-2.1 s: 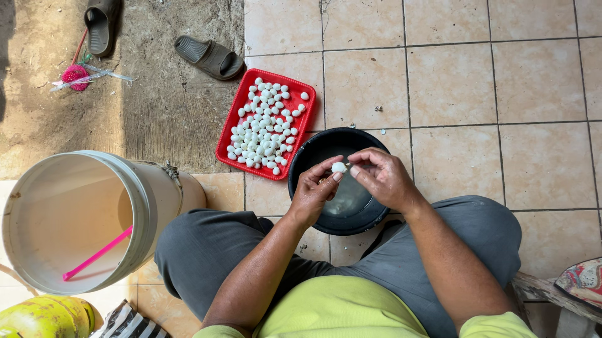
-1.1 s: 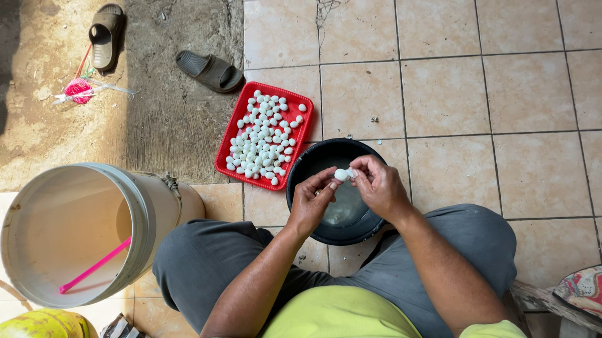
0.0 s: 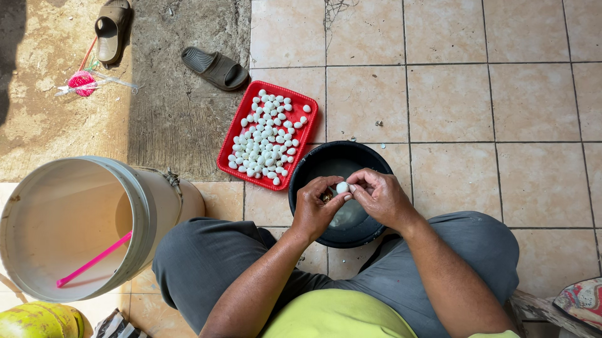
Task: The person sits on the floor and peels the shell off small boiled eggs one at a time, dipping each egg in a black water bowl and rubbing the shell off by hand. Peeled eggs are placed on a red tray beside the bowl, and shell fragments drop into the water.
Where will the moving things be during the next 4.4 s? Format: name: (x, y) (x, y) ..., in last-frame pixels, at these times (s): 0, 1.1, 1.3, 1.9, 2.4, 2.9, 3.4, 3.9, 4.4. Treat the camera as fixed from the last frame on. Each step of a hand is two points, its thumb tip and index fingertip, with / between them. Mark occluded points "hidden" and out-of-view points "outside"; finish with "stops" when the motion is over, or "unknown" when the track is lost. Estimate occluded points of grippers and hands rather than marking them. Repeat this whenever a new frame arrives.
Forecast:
small white boiled egg: (342, 188) (343, 184) (343, 186) (336, 180) (338, 182) (317, 161) hidden hidden hidden
left hand: (349, 196)/(343, 181) (343, 190)/(347, 179) (344, 192)/(347, 181) (333, 180)/(339, 177) (338, 184)/(341, 179) (313, 160)/(318, 156) (265, 158)/(256, 159) (334, 138)/(344, 151) (329, 199)/(329, 194)
right hand: (351, 187)/(347, 183) (352, 187)/(353, 182) (355, 189)/(353, 185) (364, 174)/(360, 171) (347, 184)/(345, 177) (360, 169)/(357, 165) (346, 206)/(345, 207) (330, 174)/(329, 153) (343, 199)/(339, 192)

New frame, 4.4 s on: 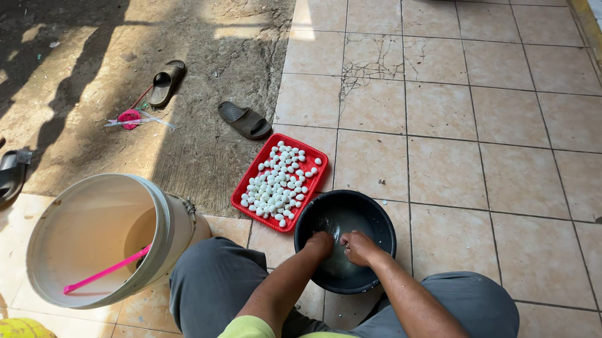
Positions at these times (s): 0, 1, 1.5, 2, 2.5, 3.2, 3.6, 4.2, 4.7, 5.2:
small speckled quail egg: hidden hidden hidden hidden hidden (344, 220) (344, 224) (346, 228) (343, 225) (348, 231)
left hand: (331, 246)/(331, 242) (325, 226)/(328, 215) (336, 229)/(341, 227) (337, 233)/(343, 231) (332, 225)/(337, 220) (340, 222)/(346, 215) (346, 228)/(347, 220) (346, 232)/(348, 222) (337, 223)/(345, 220) (344, 229)/(350, 226)
right hand: (344, 246)/(341, 240) (335, 240)/(335, 232) (312, 254)/(315, 240) (317, 248)/(319, 239) (317, 244)/(315, 238) (357, 221)/(352, 217) (352, 228)/(352, 218) (353, 228)/(355, 223) (362, 223)/(357, 216) (356, 230)/(355, 222)

